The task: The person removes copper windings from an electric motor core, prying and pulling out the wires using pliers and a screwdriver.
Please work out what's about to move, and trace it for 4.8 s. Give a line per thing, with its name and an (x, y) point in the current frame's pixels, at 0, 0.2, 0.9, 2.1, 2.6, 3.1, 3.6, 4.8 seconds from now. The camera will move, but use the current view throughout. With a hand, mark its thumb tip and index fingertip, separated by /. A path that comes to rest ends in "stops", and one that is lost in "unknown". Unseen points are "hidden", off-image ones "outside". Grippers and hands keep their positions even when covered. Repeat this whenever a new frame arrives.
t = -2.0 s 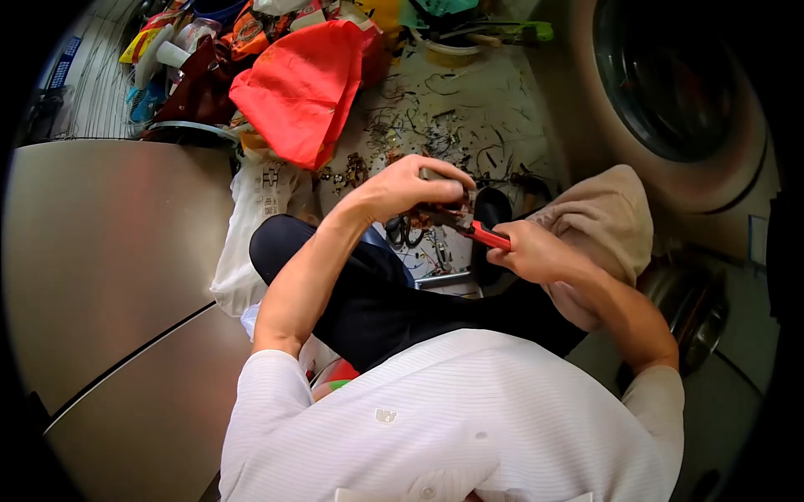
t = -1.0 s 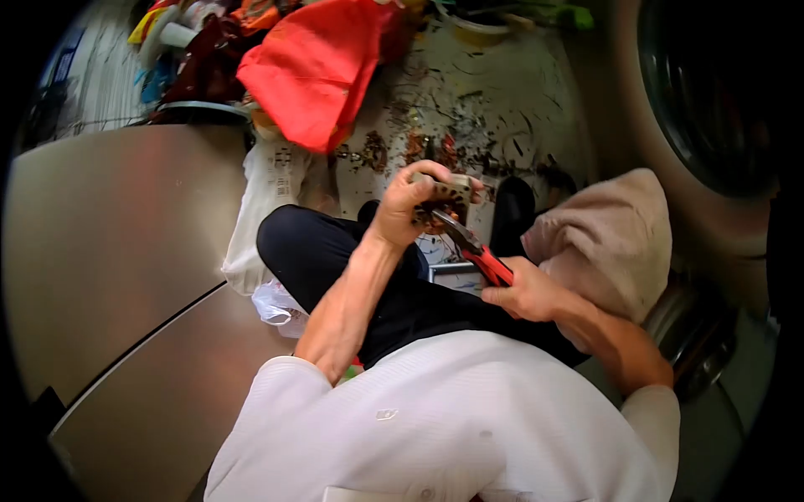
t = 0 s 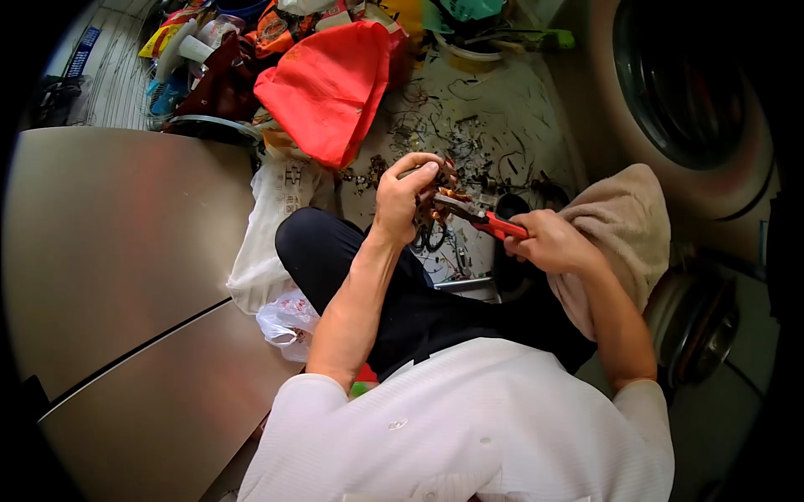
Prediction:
red and black pliers: (487, 222) (488, 213) (481, 217) (483, 245) (529, 241) (483, 203) (475, 194) (484, 208)
square metal motor core: (431, 186) (422, 177) (395, 156) (455, 175) (479, 181) (423, 149) (426, 149) (444, 141)
left hand: (432, 165)/(441, 164) (432, 163)/(436, 158) (371, 132)/(383, 124) (470, 176)/(470, 159) (494, 189)/(501, 160) (406, 128)/(431, 126) (393, 128)/(431, 129) (463, 149)/(450, 113)
right hand: (511, 243)/(510, 244) (510, 227)/(508, 219) (499, 237)/(500, 237) (485, 271)/(496, 278) (549, 276)/(560, 282) (481, 230)/(479, 237) (478, 224)/(481, 228) (493, 241)/(487, 235)

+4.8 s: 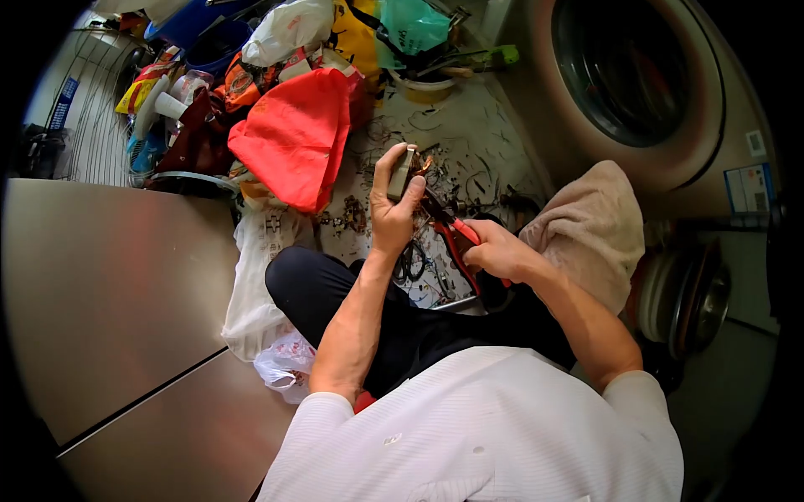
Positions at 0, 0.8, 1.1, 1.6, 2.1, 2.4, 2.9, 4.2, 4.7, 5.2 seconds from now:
red and black pliers: (451, 228) (455, 232) (456, 222) (457, 225) (452, 244) (452, 241) (448, 266) (458, 226) (501, 213) (530, 249)
square metal motor core: (403, 173) (406, 182) (403, 181) (404, 183) (409, 191) (414, 190) (416, 204) (402, 191) (431, 199) (461, 235)
left hand: (421, 177)/(405, 146) (379, 159)/(395, 147) (377, 161)/(393, 153) (377, 165)/(390, 158) (389, 174)/(404, 158) (388, 168)/(411, 162) (399, 178)/(419, 175) (380, 166)/(395, 165) (414, 169)/(415, 166) (468, 233)/(465, 203)
right hand: (464, 258)/(458, 253) (454, 253)/(461, 249) (455, 243)/(460, 234) (456, 241)/(472, 244) (447, 277)/(464, 277) (447, 271)/(464, 275) (438, 302)/(458, 304) (467, 248)/(471, 203) (531, 217)/(535, 213) (564, 262)/(557, 246)

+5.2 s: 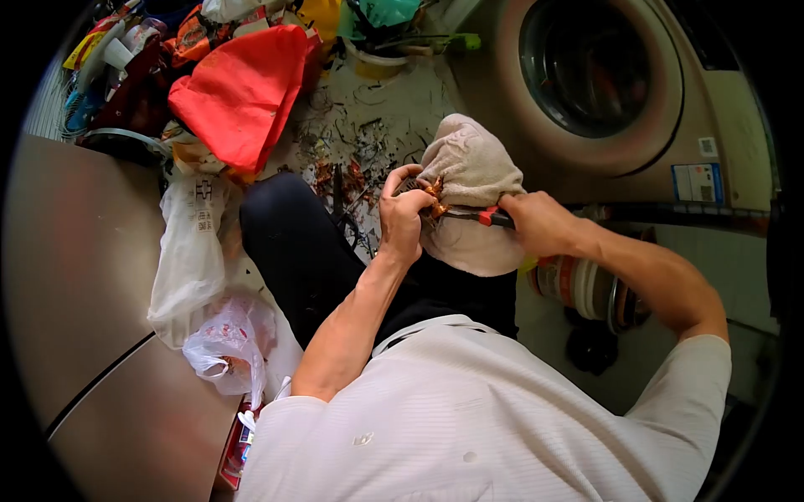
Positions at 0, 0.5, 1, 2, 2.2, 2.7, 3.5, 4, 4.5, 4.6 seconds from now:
red and black pliers: (485, 217) (487, 216) (477, 217) (452, 217) (452, 219) (446, 232) (405, 212) (397, 218) (400, 236) (400, 233)
square metal motor core: (418, 198) (418, 199) (405, 203) (377, 197) (374, 196) (343, 191) (345, 189) (346, 190) (361, 189) (361, 187)
left hand: (426, 196)/(423, 168) (407, 187)/(421, 155) (400, 192)/(412, 166) (358, 163)/(386, 162) (352, 162)/(382, 161) (321, 161)/(344, 161) (324, 161)/(335, 157) (338, 167)/(329, 163) (360, 176)/(369, 156) (360, 173)/(376, 153)
right hand: (518, 230)/(512, 215) (502, 223)/(490, 210) (497, 231)/(498, 224) (466, 240)/(460, 241) (468, 242)/(465, 240) (466, 255)/(450, 247) (435, 224)/(425, 201) (414, 231)/(414, 216) (398, 271)/(407, 269) (397, 272)/(409, 270)

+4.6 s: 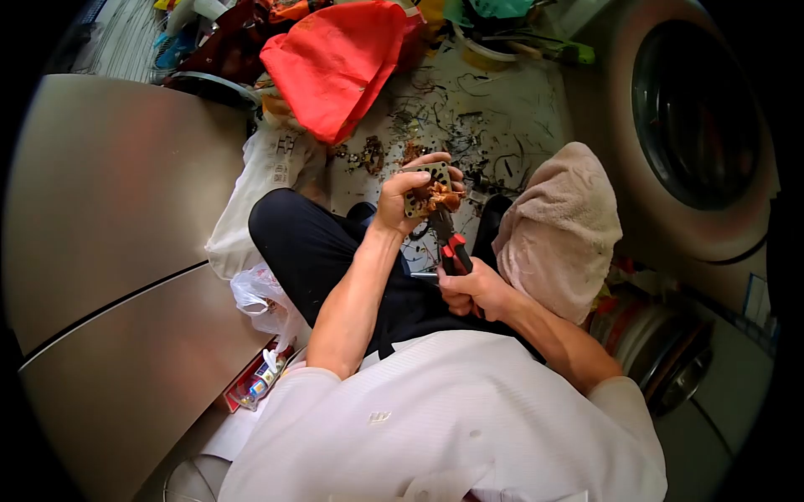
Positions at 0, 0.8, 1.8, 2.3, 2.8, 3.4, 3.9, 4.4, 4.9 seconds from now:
red and black pliers: (452, 246) (460, 227) (459, 214) (469, 205) (470, 213) (470, 216) (463, 225) (466, 244) (475, 245)
square metal motor core: (427, 188) (400, 167) (398, 171) (408, 176) (420, 184) (424, 190) (430, 192) (433, 183) (437, 194)
tangled copper wire clump: (441, 197) (446, 172) hidden hidden hidden hidden hidden hidden hidden
left hand: (428, 174)/(452, 156) (373, 150)/(392, 148) (370, 148)/(401, 140) (387, 142)/(414, 148) (416, 149)/(431, 158) (420, 157)/(432, 161) (433, 174)/(439, 173) (432, 191)/(455, 157) (441, 191)/(451, 171)
right hand: (436, 284)/(449, 285) (450, 240)/(442, 246) (464, 247)/(460, 232) (485, 222)/(489, 188) (485, 229)/(475, 200) (484, 232)/(481, 219) (460, 249)/(466, 235) (454, 276)/(458, 265) (463, 275)/(466, 275)

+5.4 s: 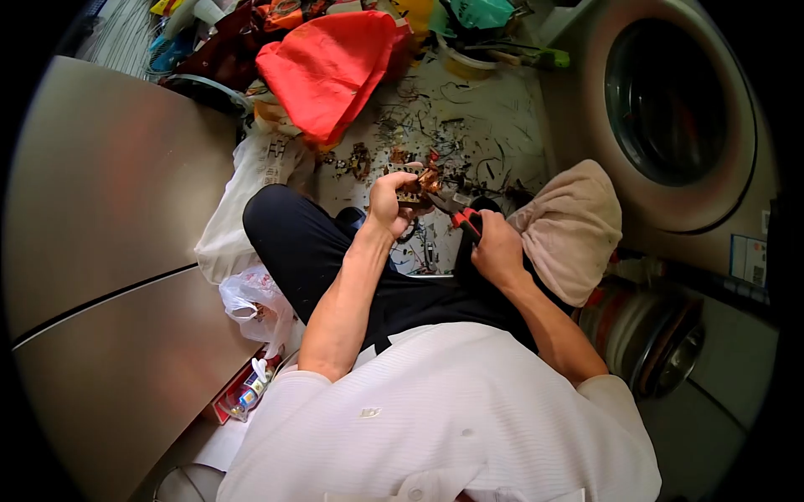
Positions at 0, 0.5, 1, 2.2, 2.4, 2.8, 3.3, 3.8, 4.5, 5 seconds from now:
red and black pliers: (462, 217) (465, 214) (471, 210) (459, 201) (460, 200) (453, 203) (455, 212) (461, 214) (471, 220) (486, 207)
square metal motor core: (412, 188) (417, 187) (416, 186) (409, 178) (408, 175) (407, 178) (417, 168) (428, 170) (433, 164) (415, 159)
copper wire bundle: hidden hidden hidden hidden hidden hidden hidden hidden (464, 173) (493, 158)
left hand: (410, 176)/(421, 165) (411, 159)/(427, 169) (410, 159)/(427, 164) (409, 156)/(412, 151) (408, 155)/(414, 152) (411, 156)/(410, 160) (425, 167)/(426, 146) (434, 168)/(441, 151) (429, 164)/(441, 134) (406, 146)/(416, 129)
right hand: (479, 239)/(479, 215) (478, 238)/(482, 217) (497, 232)/(491, 196) (478, 226)/(483, 197) (482, 221)/(481, 191) (462, 224)/(471, 212) (457, 246)/(466, 237) (450, 256)/(458, 250) (471, 260)/(471, 264) (475, 235)/(455, 238)

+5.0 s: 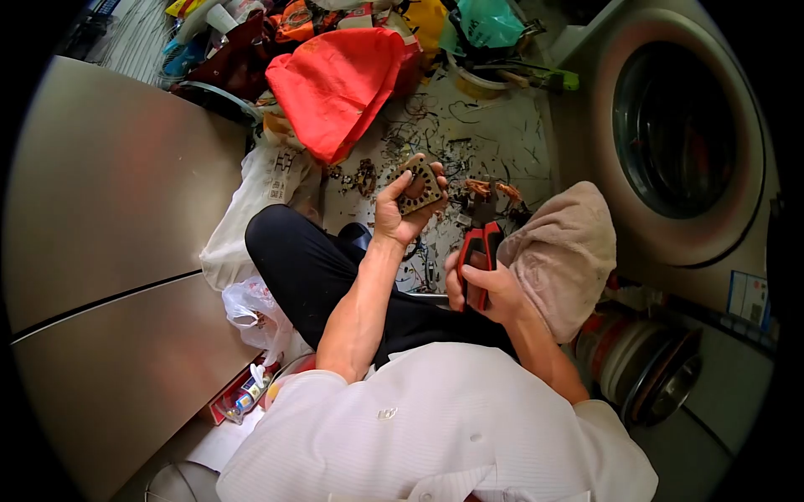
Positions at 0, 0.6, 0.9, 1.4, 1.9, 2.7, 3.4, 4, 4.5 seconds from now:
red and black pliers: (481, 238) (458, 233) (449, 237) (446, 233) (450, 230) (459, 228) (446, 232) (440, 242) (470, 269)
square metal motor core: (416, 184) (407, 184) (383, 187) (406, 190) (429, 194) (424, 210) (415, 208) (417, 210) (392, 201)
copper wire bundle: (491, 190) (455, 196) hidden hidden hidden hidden hidden hidden hidden
left hand: (407, 172)/(418, 154) (384, 163)/(407, 159) (356, 169)/(374, 167) (426, 199)/(410, 175) (446, 197)/(425, 174) (446, 209)/(442, 208) (421, 194)/(420, 186) (432, 221)/(435, 198) (408, 198)/(400, 189)
right hand: (468, 267)/(449, 267) (446, 253)/(437, 263) (446, 258)/(444, 269) (445, 257)/(439, 255) (453, 267)/(443, 255) (473, 254)/(471, 249) (456, 263)/(446, 248) (461, 284)/(434, 252) (490, 314)/(460, 278)

